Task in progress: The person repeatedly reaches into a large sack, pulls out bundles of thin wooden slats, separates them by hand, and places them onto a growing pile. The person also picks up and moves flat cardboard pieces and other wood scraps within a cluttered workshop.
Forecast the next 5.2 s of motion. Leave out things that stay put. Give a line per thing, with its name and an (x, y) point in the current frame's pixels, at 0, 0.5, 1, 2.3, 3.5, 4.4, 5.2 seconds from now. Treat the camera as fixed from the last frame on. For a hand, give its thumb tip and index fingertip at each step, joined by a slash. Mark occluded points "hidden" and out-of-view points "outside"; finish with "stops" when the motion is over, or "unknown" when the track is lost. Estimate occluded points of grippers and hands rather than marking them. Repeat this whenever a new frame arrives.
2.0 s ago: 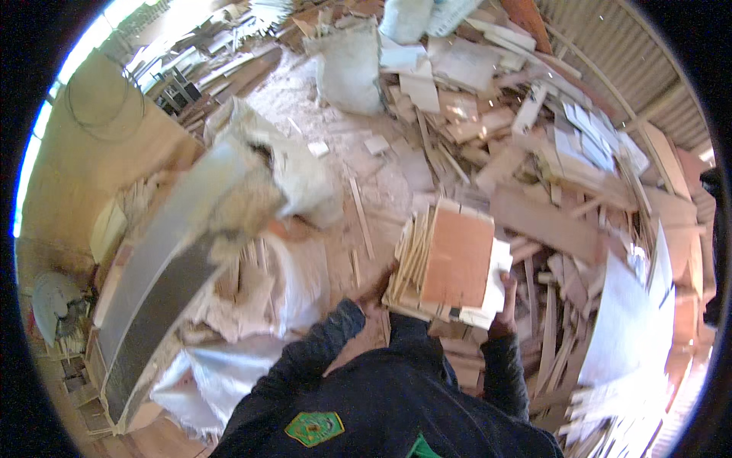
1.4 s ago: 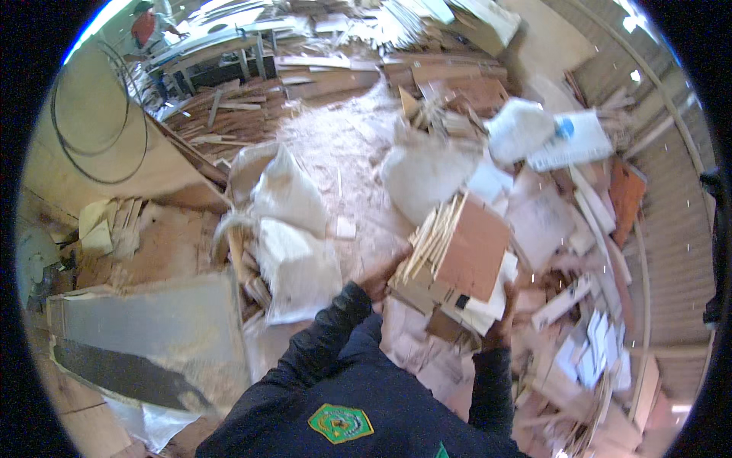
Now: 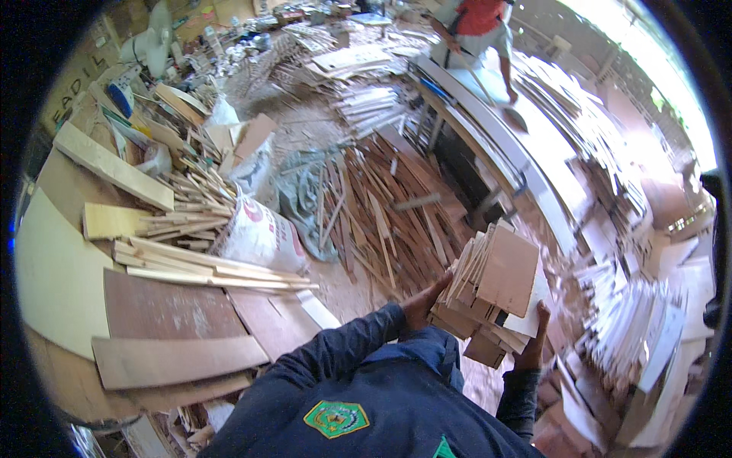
brown-topped stack of plywood pieces: (494, 278) (359, 121) (286, 70) (268, 31) (214, 35) (193, 38) (190, 34)
white-topped stack of plywood pieces: (524, 315) (395, 121) (317, 57) (284, 26) (226, 31) (202, 36) (193, 34)
left hand: (448, 322)/(454, 272) (341, 170)/(339, 160) (278, 101)/(283, 107) (254, 34)/(263, 39) (204, 39)/(212, 41) (183, 43)/(188, 44) (181, 38)/(186, 39)
right hand: (539, 310)/(531, 298) (406, 105)/(396, 117) (325, 47)/(318, 58) (286, 21)/(285, 26) (228, 26)/(225, 30) (204, 31)/(203, 34) (196, 28)/(197, 31)

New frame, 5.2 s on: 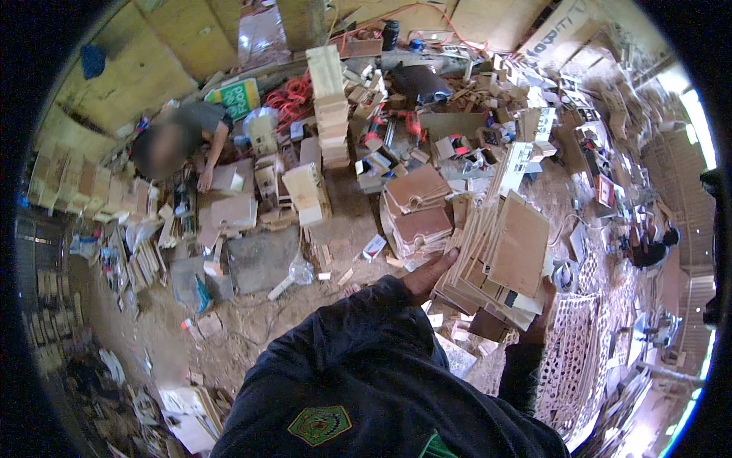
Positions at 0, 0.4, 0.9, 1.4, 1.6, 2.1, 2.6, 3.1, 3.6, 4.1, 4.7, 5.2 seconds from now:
brown-topped stack of plywood pieces: (503, 252) (490, 188) (496, 135) (529, 162) (527, 144) (504, 80) (472, 57) (490, 78) (506, 88) (503, 103) (497, 98) (500, 105)
white-topped stack of plywood pieces: (524, 305) (505, 253) (516, 194) (525, 223) (525, 195) (514, 118) (481, 92) hidden hidden hidden hidden hidden
left hand: (455, 250)/(470, 255) (441, 169)/(452, 183) (457, 98)/(468, 127) (500, 102)/(505, 137) (503, 95)/(504, 131) (491, 48)/(488, 70) (474, 38)/(466, 59) (492, 50)/(486, 72) (507, 51)/(505, 78) (510, 53)/(507, 82) (503, 76)/(494, 93) (517, 91)/(507, 103)
right hand: (553, 279)/(539, 268) (539, 218)/(527, 211) (537, 173)/(528, 175) (557, 197)/(542, 198) (551, 173)/(538, 174) (522, 96)/(516, 107) (491, 76)/(481, 85) (509, 101)/(503, 111) (507, 106)/(509, 115) (503, 134)/(505, 149) (506, 116)/(504, 125) (495, 128)/(491, 133)

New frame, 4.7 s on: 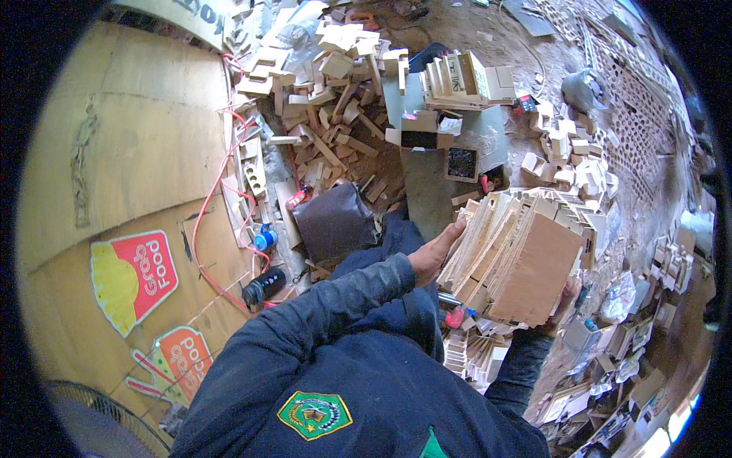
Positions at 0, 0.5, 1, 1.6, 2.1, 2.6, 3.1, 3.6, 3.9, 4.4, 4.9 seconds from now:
brown-topped stack of plywood pieces: (517, 261) (522, 245) (500, 252) (433, 222) (403, 195) (409, 144) (440, 170) (451, 170) (443, 166) stops
white-topped stack of plywood pieces: hidden hidden (541, 275) (454, 255) (422, 221) (414, 207) (436, 214) (428, 223) (431, 227) stops
left hand: (461, 221)/(479, 232) (484, 184)/(493, 203) (475, 193)/(479, 214) (427, 179)/(428, 199) (384, 166)/(385, 182) (372, 156)/(371, 168) (417, 162)/(425, 172) (430, 176)/(427, 167) (432, 190)/(421, 168) (328, 156)/(327, 152) (303, 206)/(298, 197)
right hand: (568, 286)/(561, 268) (562, 285)/(550, 272) (524, 295)/(513, 279) (446, 269)/(437, 261) (427, 225)/(425, 221) (430, 216)/(434, 212) (444, 224)/(445, 216) (460, 237)/(461, 229) (465, 240)/(466, 231) (468, 273)/(470, 270) (466, 272)/(472, 270)

